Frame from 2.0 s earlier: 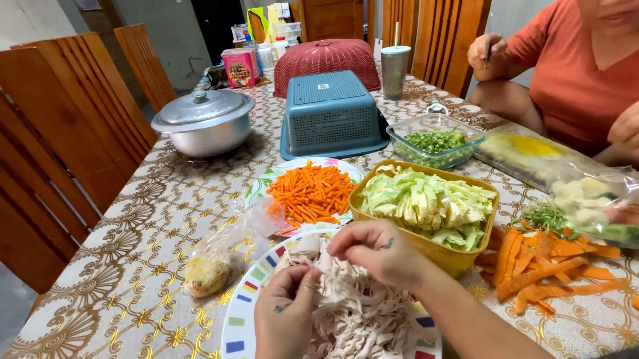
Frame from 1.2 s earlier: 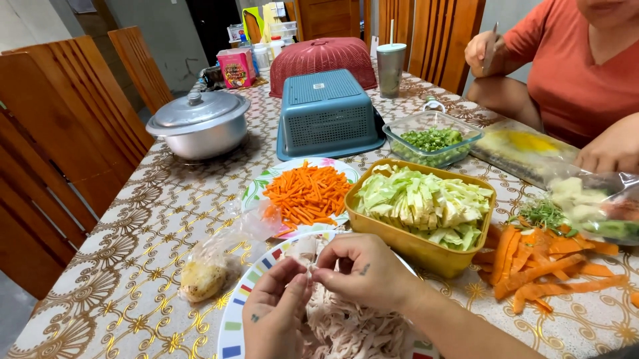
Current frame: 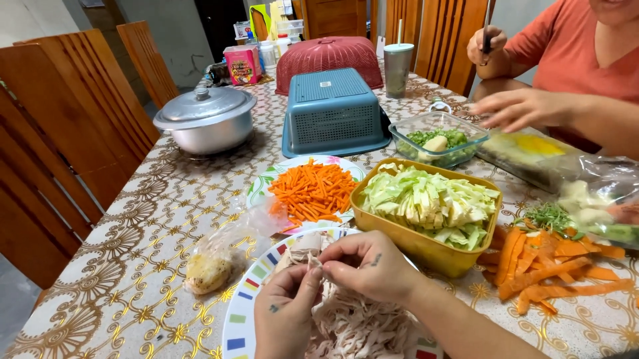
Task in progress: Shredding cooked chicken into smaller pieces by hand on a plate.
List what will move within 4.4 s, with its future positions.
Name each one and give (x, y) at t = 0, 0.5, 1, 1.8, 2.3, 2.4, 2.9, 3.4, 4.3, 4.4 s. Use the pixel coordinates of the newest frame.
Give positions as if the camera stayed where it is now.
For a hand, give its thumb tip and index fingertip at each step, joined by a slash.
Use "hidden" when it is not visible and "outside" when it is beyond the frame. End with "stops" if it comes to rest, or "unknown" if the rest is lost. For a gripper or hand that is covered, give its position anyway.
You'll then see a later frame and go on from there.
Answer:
small piece of cooked chicken: (313, 263) (317, 264) (316, 263) (311, 268) (319, 264) (312, 265) (319, 270) (291, 275) (298, 265) (308, 264)
left hand: (315, 273)/(318, 272) (309, 274)/(315, 277) (317, 274)/(321, 272) (314, 276)/(316, 274) (316, 275)/(318, 273) (309, 272)/(312, 271) (319, 279)/(321, 276) (280, 272)/(281, 270) (288, 267)/(286, 263) (303, 270)/(299, 260)
right hand: (329, 268)/(321, 266) (336, 250)/(334, 251) (329, 266)/(322, 265) (350, 227)/(349, 229) (334, 249)/(334, 251) (350, 227)/(350, 231) (324, 264)/(325, 264) (362, 225)/(360, 225) (344, 252)/(339, 248) (352, 252)/(342, 248)

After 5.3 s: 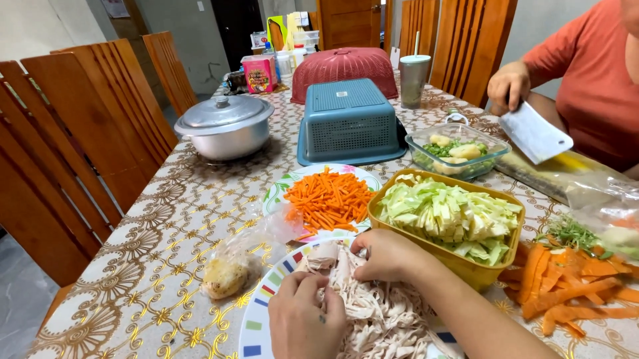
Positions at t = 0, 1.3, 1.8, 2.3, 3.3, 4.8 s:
large chunk of cooked chicken: (319, 261) (322, 252) (326, 246) (328, 258) (316, 275) (313, 258)
left hand: (329, 291)/(323, 278) (314, 263)/(304, 231) (313, 251)/(302, 247) (322, 252)/(310, 249) (314, 240)/(305, 240) (343, 293)/(348, 267)
right hand: (357, 277)/(355, 256) (354, 248)/(349, 244) (353, 256)/(347, 248) (332, 279)/(337, 245) (335, 287)/(333, 261) (359, 267)/(352, 264)

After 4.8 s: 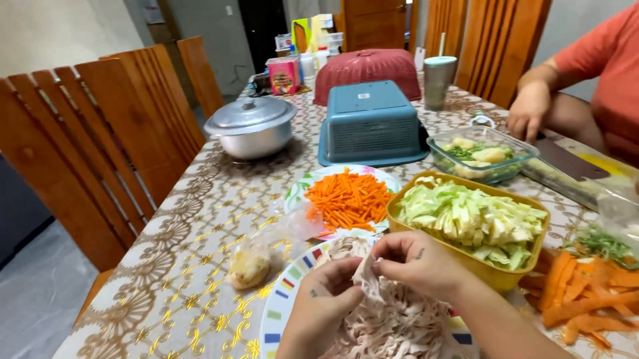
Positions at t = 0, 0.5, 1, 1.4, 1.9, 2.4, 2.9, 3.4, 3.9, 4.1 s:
strip of cooked chicken: (366, 273) (356, 269) (352, 267) (347, 274) (349, 283) (342, 275) (339, 284) (349, 269) (349, 270) (341, 269)
left hand: (361, 287)/(367, 263) (357, 279)/(363, 273) (355, 277)/(359, 276) (355, 281)/(354, 274) (362, 288)/(358, 280) (349, 279)/(347, 275) (356, 287)/(352, 280) (352, 279)/(354, 270) (347, 277)/(352, 272) (346, 276)/(350, 273)
right hand: (377, 264)/(371, 261) (373, 261)/(367, 260) (378, 247)/(376, 247) (378, 253)/(373, 248) (366, 261)/(363, 264) (367, 279)/(360, 270) (384, 253)/(379, 247) (362, 268)/(358, 268) (364, 268)/(360, 266) (385, 241)/(382, 239)

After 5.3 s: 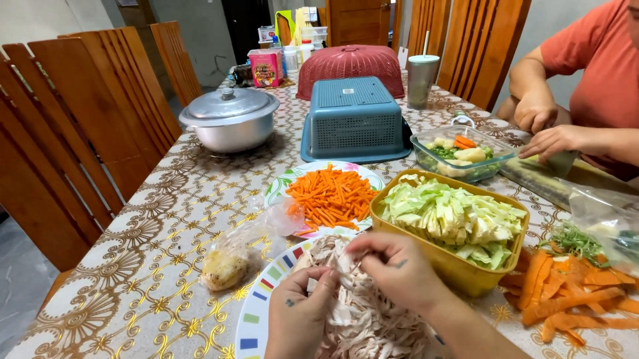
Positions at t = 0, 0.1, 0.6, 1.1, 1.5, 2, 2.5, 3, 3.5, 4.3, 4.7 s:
strip of cooked chicken: (337, 267) (337, 274) (352, 282) (350, 272) (349, 281) (345, 288) (344, 284) (363, 270) (348, 286) (328, 276) (339, 284)
left hand: (331, 275)/(335, 275) (334, 274)/(337, 276) (346, 276)/(347, 280) (346, 273)/(346, 275) (345, 275)/(345, 275) (343, 277)/(344, 281) (339, 278)/(343, 280) (358, 278)/(357, 277) (344, 277)/(346, 275) (327, 275)/(332, 285) (337, 279)/(342, 286)
right hand: (365, 256)/(353, 248) (360, 269)/(345, 262) (361, 271)/(355, 268) (369, 261)/(359, 258) (358, 268)/(352, 265) (374, 248)/(369, 247) (353, 275)/(345, 275) (373, 252)/(368, 248) (357, 267)/(353, 268) (385, 234)/(381, 233) (350, 279)/(344, 273)

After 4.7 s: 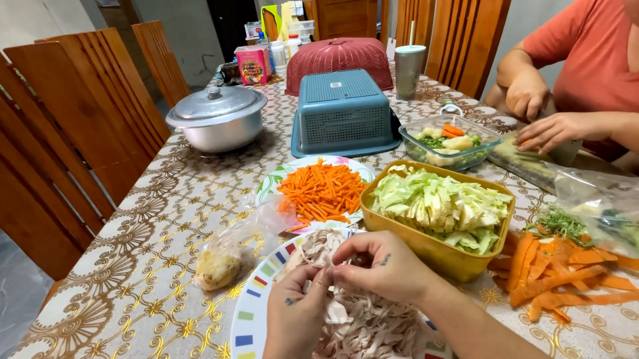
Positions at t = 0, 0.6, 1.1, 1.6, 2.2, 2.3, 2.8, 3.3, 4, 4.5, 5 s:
strip of cooked chicken: (330, 275) (330, 273) (340, 265) (328, 260) (330, 285) (327, 271) (325, 273) (335, 280) (325, 268) (331, 265) (328, 262)
left hand: (328, 270)/(333, 277) (331, 278)/(334, 286) (329, 273)/(333, 276) (314, 264)/(322, 267) (320, 276)/(290, 250) (319, 281)/(293, 249) (328, 282)/(329, 272) (325, 289)/(332, 281) (330, 279)/(330, 266) (330, 279)/(332, 276) (325, 275)/(324, 269)
right hand: (341, 270)/(335, 264) (342, 271)/(337, 267) (360, 260)/(343, 251) (365, 273)/(342, 255) (330, 296)/(323, 284) (336, 281)/(331, 274) (336, 283)/(337, 277) (346, 265)/(341, 268) (340, 275)/(336, 267) (342, 263)/(335, 260) (348, 252)/(345, 247)

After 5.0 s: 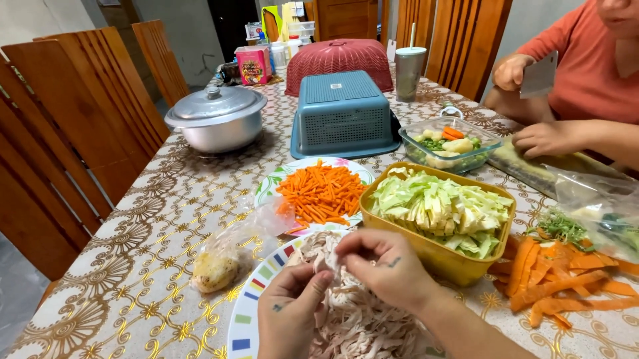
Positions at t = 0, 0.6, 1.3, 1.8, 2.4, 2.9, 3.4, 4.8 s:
strip of cooked chicken: (329, 261) (324, 268) (323, 266) (311, 261) (308, 262) (330, 261) (323, 265) (332, 254)
left hand: (325, 275)/(324, 269) (323, 272)/(328, 272) (321, 271)/(324, 270) (309, 266)/(309, 265) (310, 267)/(307, 265) (322, 265)/(327, 260) (317, 267)/(322, 266) (317, 261)/(323, 260)
right hand: (349, 252)/(346, 247) (374, 221)/(372, 220) (371, 224)/(369, 223) (336, 159)/(332, 155) (359, 131)/(352, 129) (344, 262)/(340, 257) (370, 228)/(370, 229) (353, 253)/(347, 252)

